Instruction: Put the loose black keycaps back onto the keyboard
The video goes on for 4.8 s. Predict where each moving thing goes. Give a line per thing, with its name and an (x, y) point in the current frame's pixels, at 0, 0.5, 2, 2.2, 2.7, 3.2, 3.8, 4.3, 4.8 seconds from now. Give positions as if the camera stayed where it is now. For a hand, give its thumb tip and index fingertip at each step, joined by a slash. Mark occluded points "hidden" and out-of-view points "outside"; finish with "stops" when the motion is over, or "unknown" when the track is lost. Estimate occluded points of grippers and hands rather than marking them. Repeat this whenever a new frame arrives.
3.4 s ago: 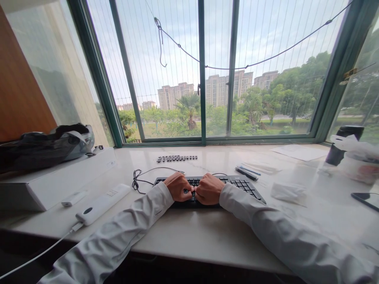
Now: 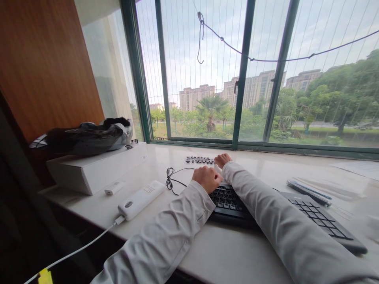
left hand: (218, 175)/(214, 178) (218, 175)/(213, 177) (237, 197)/(235, 194) (236, 196)/(235, 193) (235, 198)/(234, 194) (239, 203)/(236, 195) (239, 198)/(236, 189) (239, 193)/(237, 189) (241, 189)/(238, 185)

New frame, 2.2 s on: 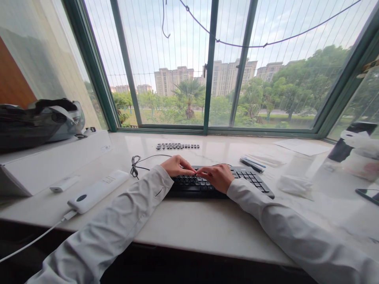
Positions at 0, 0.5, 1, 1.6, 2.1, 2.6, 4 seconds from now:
left hand: (195, 175)/(195, 172) (194, 176)/(195, 173) (197, 179)/(197, 174) (196, 176)/(197, 169) (197, 172)/(196, 168) (198, 168)/(197, 165) (195, 179)/(196, 175)

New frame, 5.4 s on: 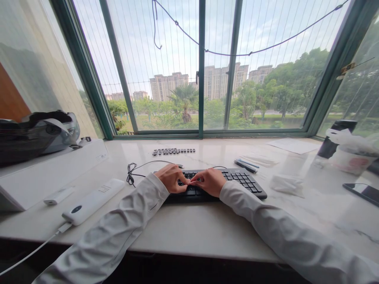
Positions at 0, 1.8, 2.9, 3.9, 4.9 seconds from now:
left hand: (188, 186)/(192, 186) (178, 168)/(177, 171) (174, 166)/(172, 169) (174, 164)/(171, 168) (176, 164)/(175, 168)
right hand: (190, 183)/(191, 181) (190, 184)/(193, 185) (194, 158)/(198, 160) unknown

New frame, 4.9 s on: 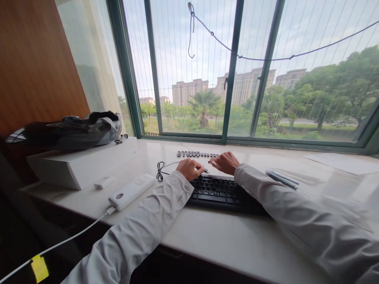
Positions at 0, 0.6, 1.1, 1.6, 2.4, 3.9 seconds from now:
black keycap: (210, 162) (219, 178) (218, 177) (217, 180) (217, 179) (216, 183)
left hand: (204, 167)/(202, 171) (221, 180)/(220, 177) (219, 182)/(219, 173) (218, 187)/(219, 174) (219, 182)/(218, 177) (216, 186)/(217, 179)
right hand: (212, 162)/(214, 162) (223, 181)/(221, 178) (221, 182)/(218, 175) (221, 184)/(217, 180) (220, 183)/(219, 177) (221, 185)/(217, 182)

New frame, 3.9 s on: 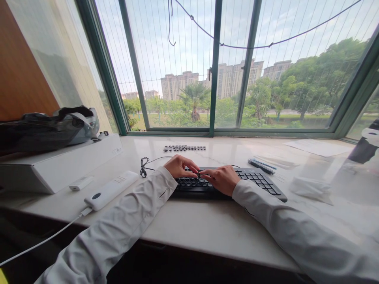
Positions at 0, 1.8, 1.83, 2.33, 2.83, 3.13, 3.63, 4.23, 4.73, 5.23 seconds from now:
right hand: (203, 176)/(201, 173) (200, 184)/(204, 187) (200, 183)/(205, 186) (200, 181)/(206, 186) (199, 181)/(206, 186) (199, 181)/(204, 186) (198, 179)/(199, 177) (199, 179)/(199, 178) (200, 182)/(205, 185) (199, 180)/(202, 183)

